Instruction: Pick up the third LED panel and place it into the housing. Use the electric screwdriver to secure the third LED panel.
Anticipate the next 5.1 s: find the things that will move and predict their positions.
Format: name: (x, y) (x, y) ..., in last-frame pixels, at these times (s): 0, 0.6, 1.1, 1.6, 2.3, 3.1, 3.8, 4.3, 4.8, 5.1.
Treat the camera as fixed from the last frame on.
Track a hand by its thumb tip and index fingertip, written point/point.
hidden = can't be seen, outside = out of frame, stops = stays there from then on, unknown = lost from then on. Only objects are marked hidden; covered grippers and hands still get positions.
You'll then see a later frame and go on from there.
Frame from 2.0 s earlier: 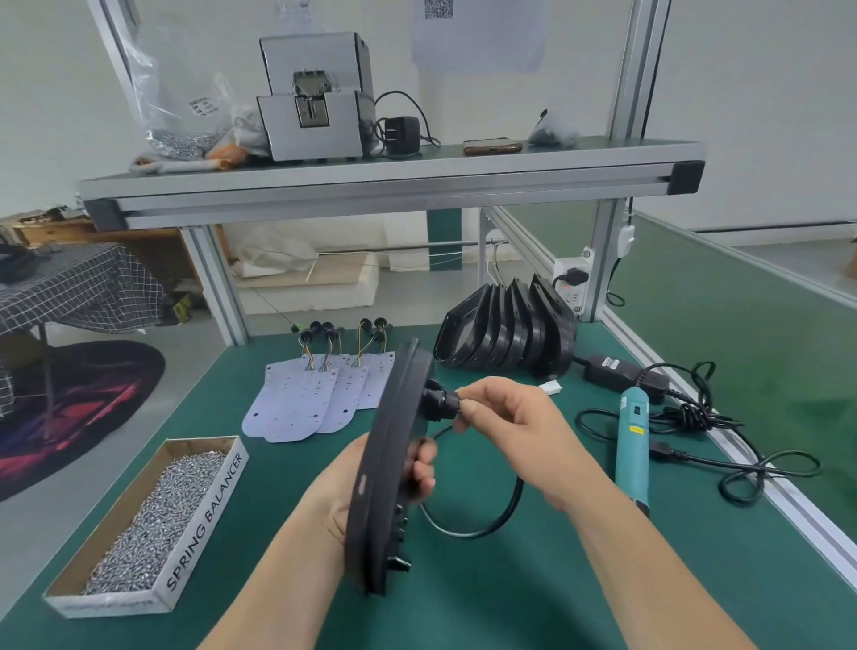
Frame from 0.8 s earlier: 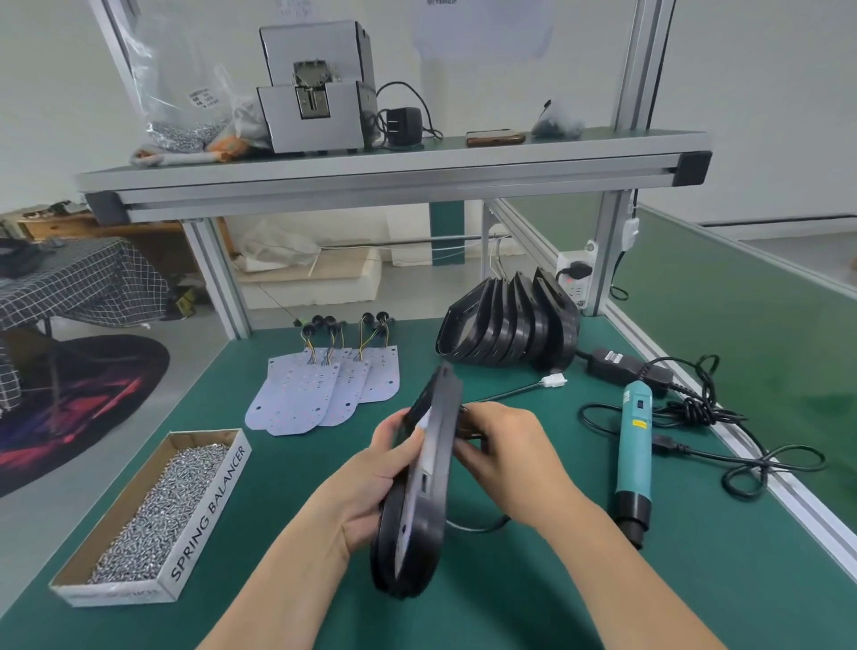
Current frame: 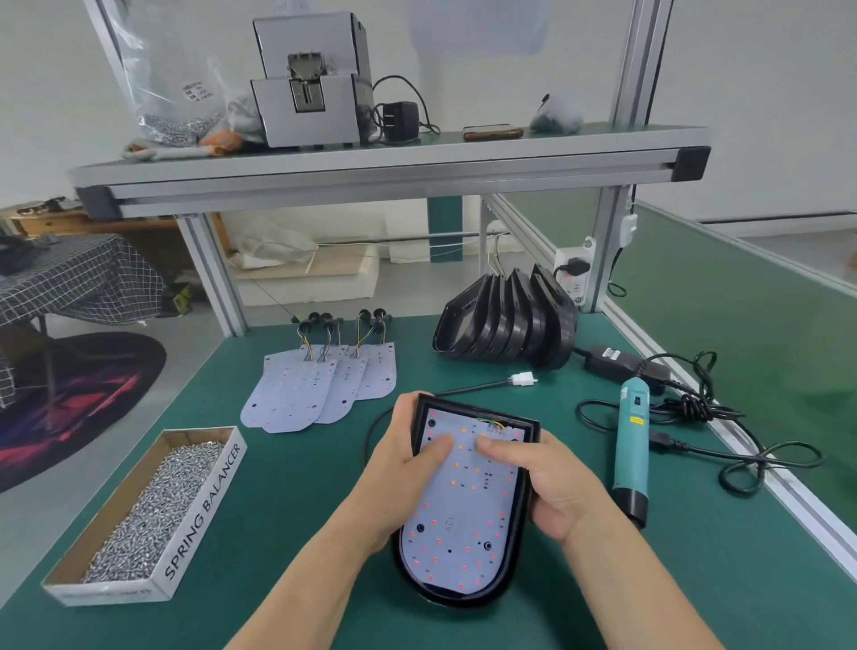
teal electric screwdriver: (632, 450) (632, 450) (632, 450) (632, 450) (632, 450) (632, 450) (617, 402) (619, 385) stops
left hand: (449, 433)/(451, 406) (441, 424)/(437, 398) (414, 427)/(420, 448) (183, 462)/(197, 461) (204, 427)/(210, 429) (486, 454)/(493, 452) (489, 466)/(493, 459) stops
right hand: (475, 449)/(461, 432) (478, 442)/(481, 424) (486, 474)/(501, 478) (483, 475)/(495, 478) (483, 473)/(505, 480) (597, 422)/(641, 411) (589, 363)/(599, 373) (598, 346)/(604, 365) (591, 348)/(596, 366) (590, 349)/(595, 367)

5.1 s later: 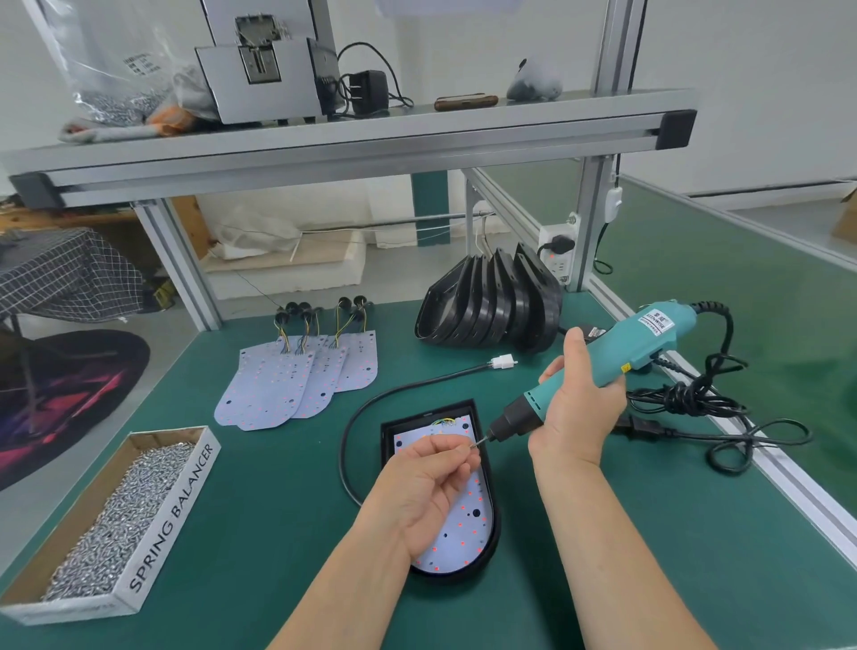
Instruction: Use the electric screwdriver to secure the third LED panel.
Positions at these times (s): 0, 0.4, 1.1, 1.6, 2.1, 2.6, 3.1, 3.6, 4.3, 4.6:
teal electric screwdriver: (596, 367) (597, 367) (597, 342) (549, 329) (541, 330) (531, 323) (519, 324) (520, 330) (595, 407) (607, 413)
left hand: (469, 458)/(469, 449) (473, 458)/(469, 450) (460, 444)/(453, 413) (471, 445)/(457, 449) (472, 445)/(467, 435) (472, 447)/(464, 442) (472, 446)/(473, 429) (469, 448)/(473, 428) (438, 460)/(453, 426) (420, 490)/(440, 476)
right hand: (573, 331)/(579, 349) (571, 332)/(578, 350) (567, 311)/(576, 333) (514, 313)/(526, 333) (504, 315)/(518, 335) (494, 314)/(512, 335) (483, 317)/(504, 336) (484, 324)/(503, 345) (579, 367)/(577, 385) (579, 375)/(586, 390)

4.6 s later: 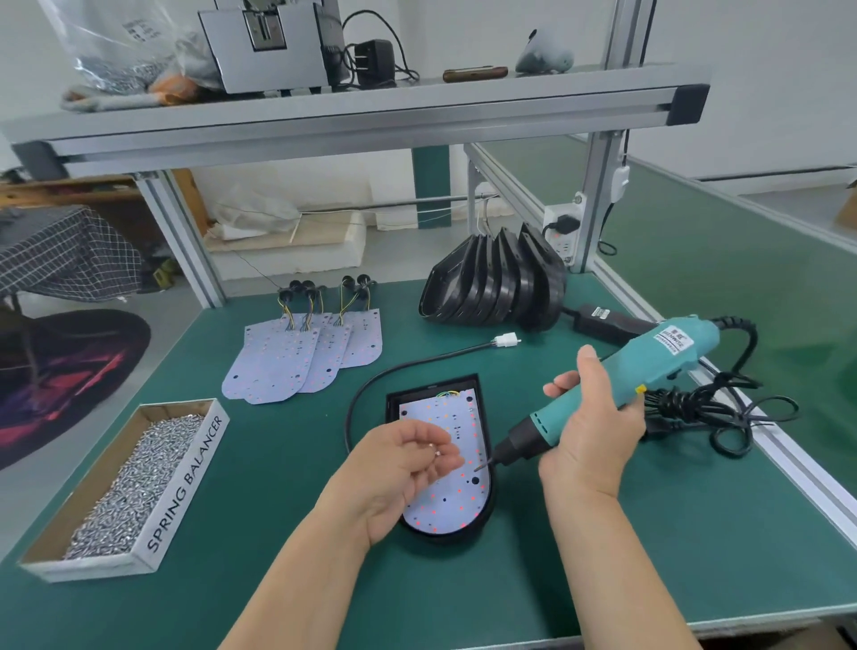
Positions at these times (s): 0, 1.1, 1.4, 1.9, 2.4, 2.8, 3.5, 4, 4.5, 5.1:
teal electric screwdriver: (611, 385) (612, 369) (614, 368) (612, 368) (602, 374) (611, 368) (590, 368) (540, 368) (522, 368) (529, 377)
left hand: (425, 461)/(445, 446) (452, 459)/(469, 461) (454, 462)/(474, 467) (456, 459)/(474, 460) (464, 467)/(475, 458) (445, 458)/(434, 436) (441, 448)/(413, 456) (446, 448)/(434, 449) (441, 444)/(429, 446) (442, 444)/(425, 446)
right hand: (583, 349)/(590, 364) (587, 327)/(590, 345) (589, 325)/(593, 341) (588, 326)/(591, 345) (578, 334)/(585, 346) (586, 329)/(592, 346) (553, 339)/(565, 362) (494, 353)/(502, 370) (475, 358)/(488, 380) (481, 366)/(487, 385)

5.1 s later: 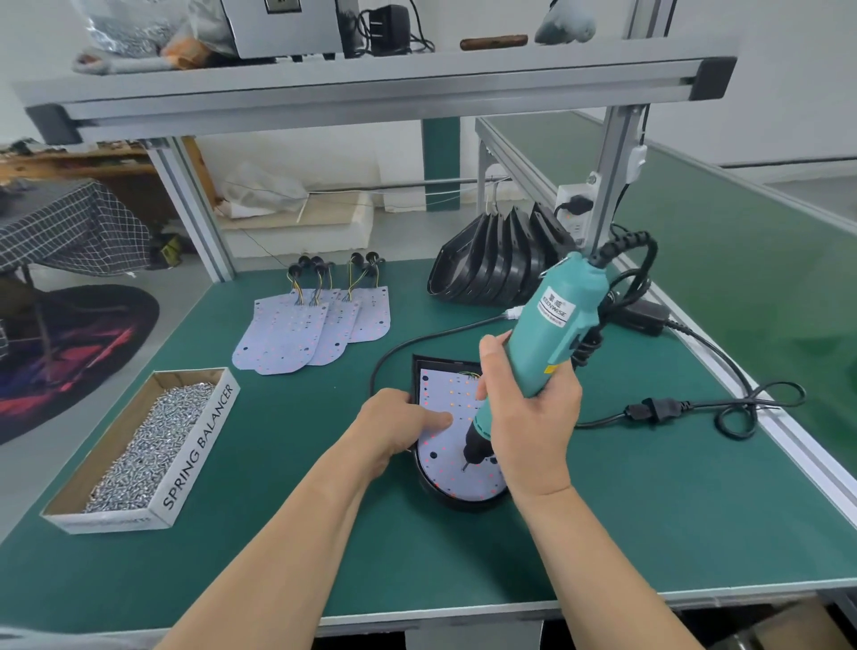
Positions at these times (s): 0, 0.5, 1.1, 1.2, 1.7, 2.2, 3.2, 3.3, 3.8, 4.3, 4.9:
teal electric screwdriver: (540, 348) (601, 326) (645, 356) (646, 355) (642, 349) (636, 339) (620, 335) (619, 334) (612, 350) (614, 323) (509, 268)
left hand: (449, 417)/(432, 419) (389, 380)/(384, 403) (424, 419)/(444, 391) (436, 419)/(446, 392) (446, 405)/(464, 408) (456, 401)/(450, 413) (460, 420)/(468, 409) (462, 420)/(466, 407) (458, 416)/(475, 360) (417, 400)/(379, 384) (456, 410)/(441, 415)
right hand: (492, 337)/(497, 356) (551, 296)/(553, 322) (629, 310)/(623, 324) (631, 311)/(624, 327) (623, 305)/(620, 323) (618, 294)/(612, 312) (601, 290)/(600, 303) (600, 290)/(598, 302) (603, 306)/(593, 327) (598, 283)/(592, 299) (473, 252)/(486, 270)

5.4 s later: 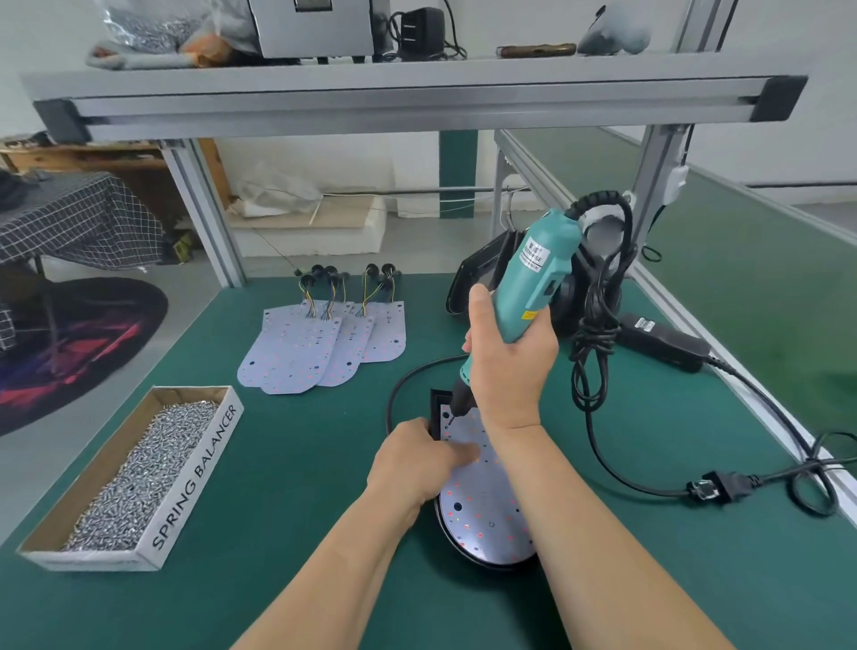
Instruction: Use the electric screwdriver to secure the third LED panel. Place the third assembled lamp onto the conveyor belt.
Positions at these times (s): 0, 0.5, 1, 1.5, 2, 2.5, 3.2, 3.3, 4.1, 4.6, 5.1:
black lamp housing with LED panel and cable: (486, 480) (486, 477) (485, 479) (492, 483) (450, 471) (415, 459) (539, 457) (572, 467) (667, 382) outside outside
teal electric screwdriver: (518, 304) (489, 298) (498, 287) (641, 370) (594, 403) (601, 412) (610, 410) stops
left hand: (477, 449)/(463, 448) (476, 449)/(458, 451) (478, 448)/(458, 451) (476, 453)/(463, 449) (426, 435)/(395, 447) (391, 429)/(385, 415) (475, 417)/(482, 375) (490, 416)/(493, 368) (549, 358)/(562, 350) (566, 403)/(565, 411) (483, 422)/(490, 426)
right hand: (477, 285)/(490, 307) (445, 292)/(467, 314) (450, 274)/(466, 295) (632, 322)/(629, 336) (584, 374)/(616, 376) (613, 378)/(631, 370) (576, 347)/(632, 290) (549, 348)/(557, 314) (640, 412)/(642, 404) outside outside

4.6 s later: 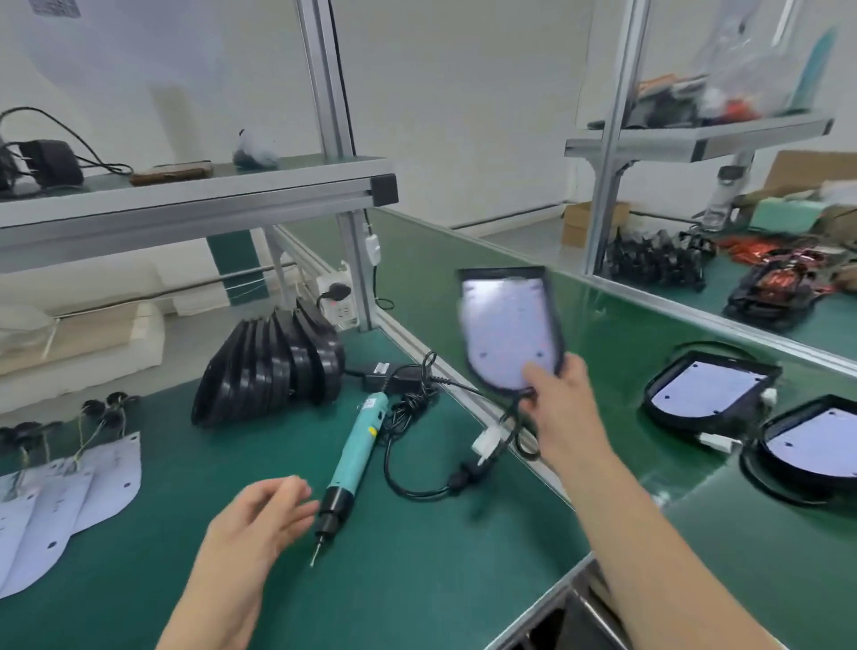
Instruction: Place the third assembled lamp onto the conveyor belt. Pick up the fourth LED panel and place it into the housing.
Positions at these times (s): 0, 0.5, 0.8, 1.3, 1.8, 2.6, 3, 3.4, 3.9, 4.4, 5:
black lamp housing with LED panel and cable: (510, 331) (651, 328) (666, 338) (662, 339) (647, 342) hidden hidden hidden hidden hidden hidden
empty black lamp housing: (220, 375) (220, 375) (220, 375) (220, 375) (220, 375) (220, 375) (218, 371) (184, 388) (139, 526) (124, 533) (94, 560)
white LED panel with wires: (7, 536) (7, 536) (7, 536) (7, 536) (7, 536) (7, 536) (7, 536) (7, 536) (7, 536) outside (7, 536)
left hand: (293, 479)/(303, 484) (248, 529)/(254, 530) (257, 530)/(265, 530) (256, 524)/(261, 522) (256, 528)/(266, 522) (220, 513)/(226, 501) (224, 408)/(218, 396) (214, 427)/(186, 441) (208, 573)/(162, 601) (58, 511)/outside (127, 519)/outside
right hand: (524, 371)/(537, 355) (641, 352)/(662, 356) (640, 360)/(658, 360) (618, 358)/(633, 356) (439, 406)/(448, 369) (242, 503)/(236, 473) (228, 512)/(214, 489) (235, 497)/(221, 482) (213, 516)/(242, 456) (225, 512)/(226, 468) (224, 517)/(214, 484)

